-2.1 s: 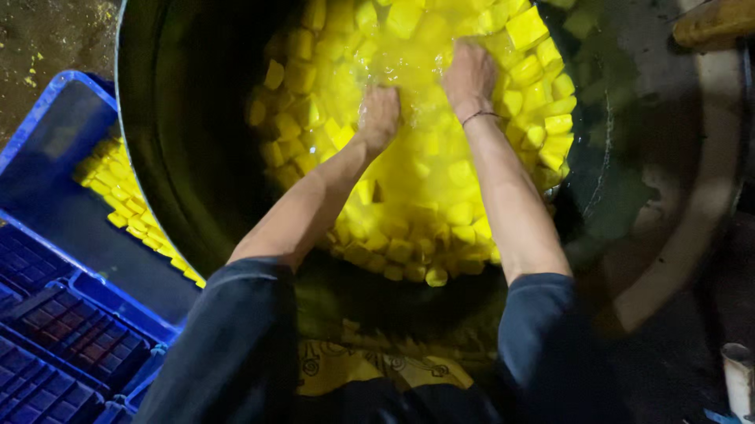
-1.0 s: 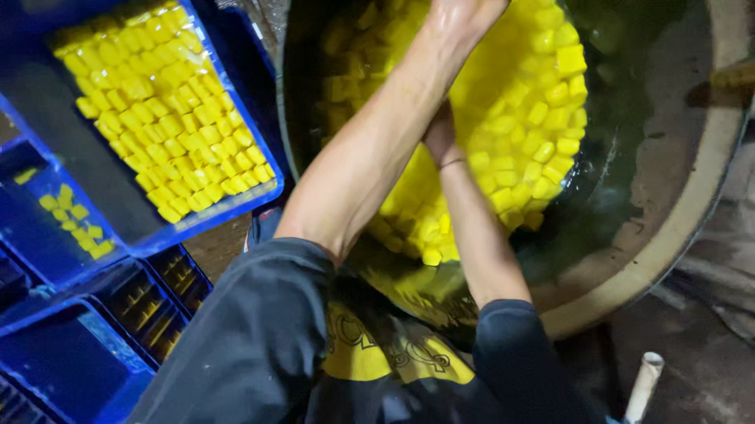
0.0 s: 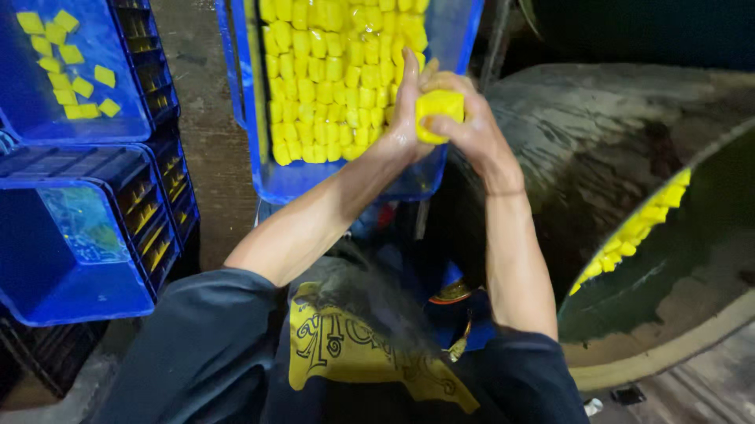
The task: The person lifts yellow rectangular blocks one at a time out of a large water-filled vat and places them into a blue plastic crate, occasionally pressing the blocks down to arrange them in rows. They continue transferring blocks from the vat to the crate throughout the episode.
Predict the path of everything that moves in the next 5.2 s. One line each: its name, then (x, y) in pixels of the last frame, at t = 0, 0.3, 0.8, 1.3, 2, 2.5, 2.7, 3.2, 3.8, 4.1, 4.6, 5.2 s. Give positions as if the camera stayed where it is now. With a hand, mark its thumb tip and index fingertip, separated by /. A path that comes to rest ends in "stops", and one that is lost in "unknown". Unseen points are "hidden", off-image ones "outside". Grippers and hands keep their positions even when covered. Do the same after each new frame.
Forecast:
yellow block: (439, 114) outside (392, 17) hidden hidden hidden hidden hidden hidden hidden hidden hidden
yellow block: hidden hidden hidden hidden (624, 148) (703, 196) hidden hidden hidden hidden hidden hidden
handful of yellow blocks: hidden hidden hidden hidden hidden hidden hidden hidden hidden (592, 155) (588, 185) (581, 145)
left hand: (409, 52)/(451, 58) (417, 15)/(416, 6) (409, 110)/(415, 79) (355, 67)/(351, 24) (300, 137)/(275, 108) (399, 60)/(386, 19) (558, 125)/(543, 122) (460, 178)/(461, 172) (531, 132)/(533, 126) (526, 146)/(533, 142) (580, 157)/(586, 159) unknown
right hand: (430, 122)/(433, 74) outside (368, 17)/outside (684, 221)/(694, 210) (630, 152)/(640, 135) (657, 200)/(672, 195) (630, 263)/(647, 263) (488, 183)/(489, 172) (586, 157)/(600, 145) (584, 162)/(595, 153) (609, 187)/(616, 182) (561, 145)/(562, 139)

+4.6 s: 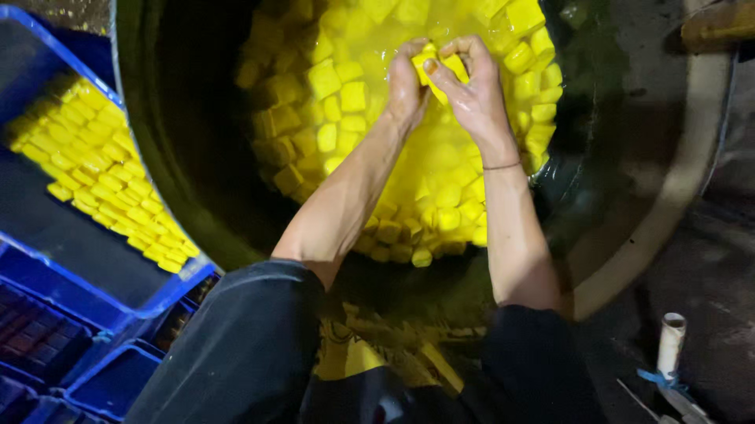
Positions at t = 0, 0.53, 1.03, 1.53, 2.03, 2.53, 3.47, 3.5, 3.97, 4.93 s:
handful of yellow blocks: (439, 71) (325, 68) (162, 64) (149, 132) hidden hidden hidden hidden hidden hidden
yellow block: hidden hidden (133, 165) (27, 127) hidden hidden hidden hidden hidden hidden
handful of yellow blocks: hidden hidden hidden hidden hidden hidden hidden hidden (391, 55) (268, 68)
right hand: (426, 66)/(439, 49) (385, 56)/(389, 47) (133, 186)/(114, 122) (14, 133)/(15, 122) (15, 131)/(45, 97) (171, 292)/(141, 246) (429, 74)/(441, 68) (423, 65)/(435, 59) (433, 53)/(436, 31) (418, 119)/(430, 93)

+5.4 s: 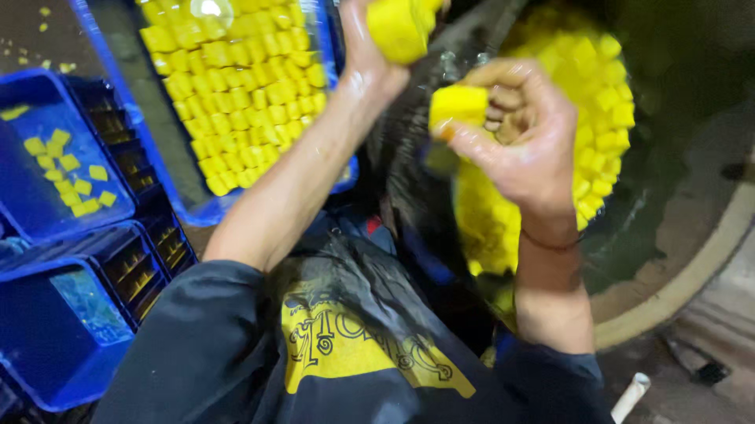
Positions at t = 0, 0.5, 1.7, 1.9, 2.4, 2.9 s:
yellow block: (458, 108) (303, 61) hidden hidden hidden hidden
left hand: outside (282, 44)/(328, 44) (533, 159)/(528, 156) (481, 173)/(481, 171) (471, 137)/(476, 129) (516, 96)/(519, 81)
right hand: (448, 120)/(470, 71) (295, 63)/(298, 40) (518, 201)/(533, 187) (468, 221)/(477, 199) (507, 166)/(515, 161) (517, 129)/(522, 113)

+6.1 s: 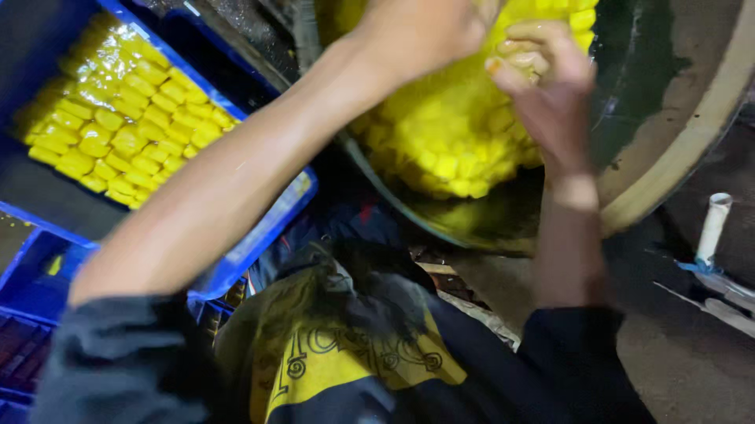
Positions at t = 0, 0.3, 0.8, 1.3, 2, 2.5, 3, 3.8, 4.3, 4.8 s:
handful of yellow blocks: hidden hidden (473, 15) outside outside outside (254, 17) hidden hidden hidden
left hand: (453, 26)/(444, 28) (420, 97)/(411, 100) (408, 55)/(401, 47) (399, 7)/outside outside unknown
right hand: (477, 85)/(487, 55) (451, 93)/(439, 65) (490, 2)/outside outside outside outside (268, 139)/(248, 64) unknown

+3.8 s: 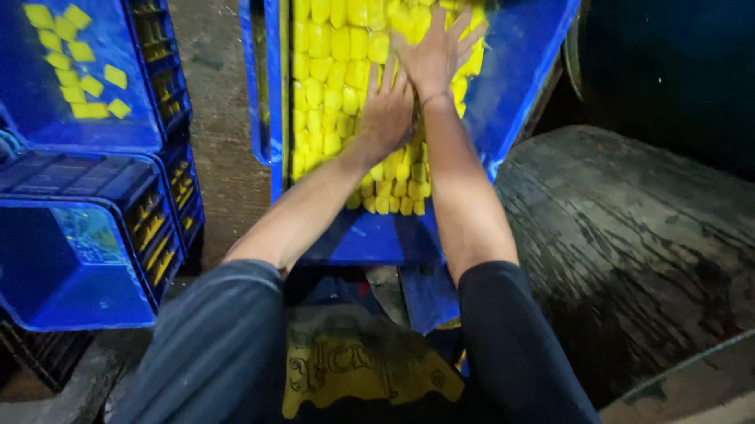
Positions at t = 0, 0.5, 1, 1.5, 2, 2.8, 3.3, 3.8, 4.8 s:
handful of yellow blocks: hidden hidden hidden hidden (591, 222) (649, 270) (627, 233) (591, 174) hidden

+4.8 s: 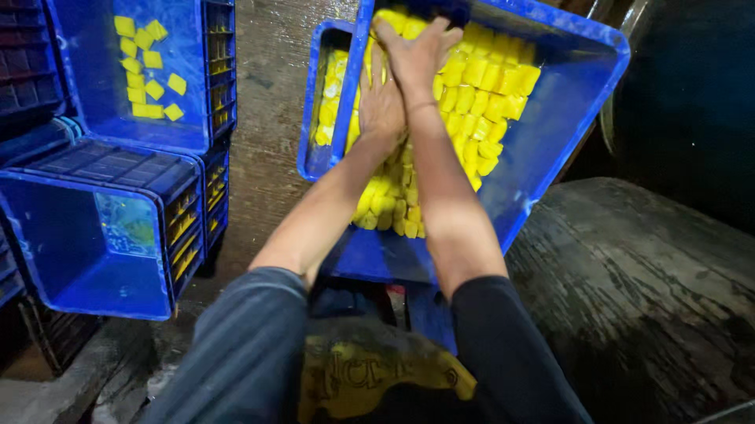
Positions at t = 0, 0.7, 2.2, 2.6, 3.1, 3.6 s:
handful of yellow blocks: hidden hidden (629, 287) (651, 326) (641, 295) (627, 250)
right hand: outside outside (651, 318)/(653, 305) (680, 346)/(685, 342) (568, 295)/(573, 291) outside

